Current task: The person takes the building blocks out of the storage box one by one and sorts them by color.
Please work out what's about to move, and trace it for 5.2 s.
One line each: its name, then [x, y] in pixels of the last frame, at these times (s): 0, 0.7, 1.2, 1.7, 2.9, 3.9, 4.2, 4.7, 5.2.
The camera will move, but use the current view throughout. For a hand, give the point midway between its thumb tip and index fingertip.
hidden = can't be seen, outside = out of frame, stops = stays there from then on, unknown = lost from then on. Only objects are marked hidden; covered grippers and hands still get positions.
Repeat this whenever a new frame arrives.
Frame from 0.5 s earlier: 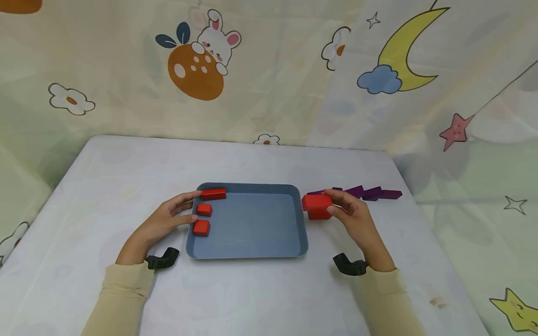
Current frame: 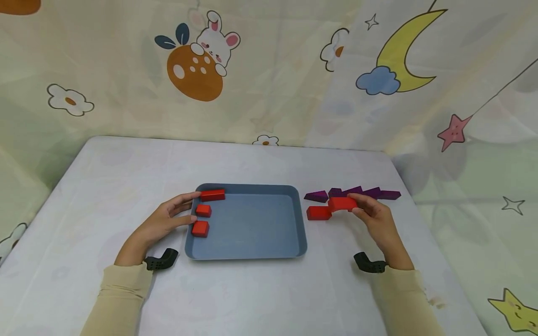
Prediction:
long thin red block: [213, 195] [213, 195] [213, 195] [213, 195] [213, 195] [212, 196] [221, 198] [249, 200] [288, 197]
right hand: [353, 202] [354, 209] [359, 200] [318, 194] [238, 192] [223, 197] [230, 195] [260, 196] [301, 195]

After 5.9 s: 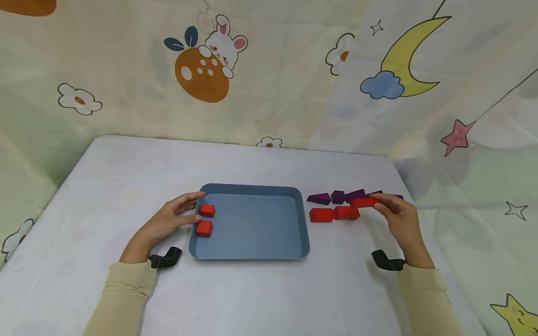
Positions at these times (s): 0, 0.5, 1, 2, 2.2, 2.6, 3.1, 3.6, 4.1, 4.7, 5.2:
long thin red block: [364, 203] [373, 211] stops
red cube block: [204, 229] [204, 229] [204, 229] [204, 229] [204, 229] [204, 229] [204, 229] [204, 229] [206, 227] [245, 216] [294, 210]
right hand: [377, 200] [385, 208] [383, 210] [334, 200] [315, 204] [271, 218] [230, 226] [209, 229] [208, 229] [249, 216] [298, 209]

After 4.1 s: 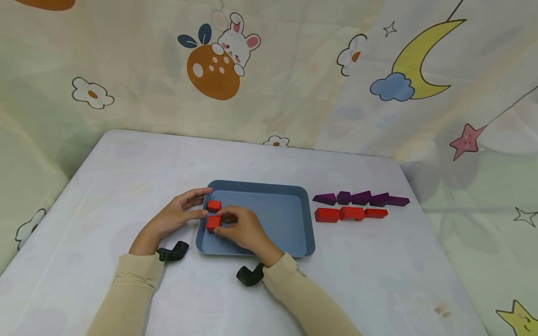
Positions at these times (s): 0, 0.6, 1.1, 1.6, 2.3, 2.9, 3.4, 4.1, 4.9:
red cube block: [214, 223] [253, 213] [301, 209] [343, 209] [397, 209] [396, 213] stops
right hand: [216, 225] [257, 214] [305, 208] [349, 207] [404, 206] [402, 211] [407, 205] [351, 191] [286, 188]

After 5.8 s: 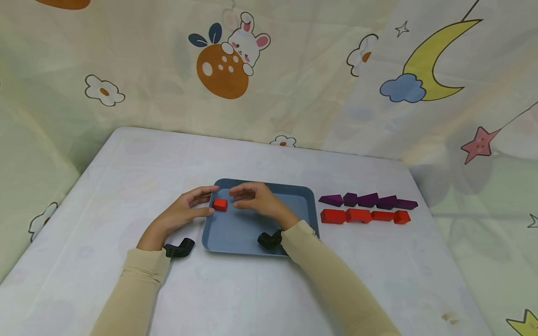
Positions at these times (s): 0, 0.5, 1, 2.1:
small red block: [220, 204] [221, 204] [251, 198] [365, 200]
right hand: [232, 200] [224, 205] [252, 196] [370, 197]

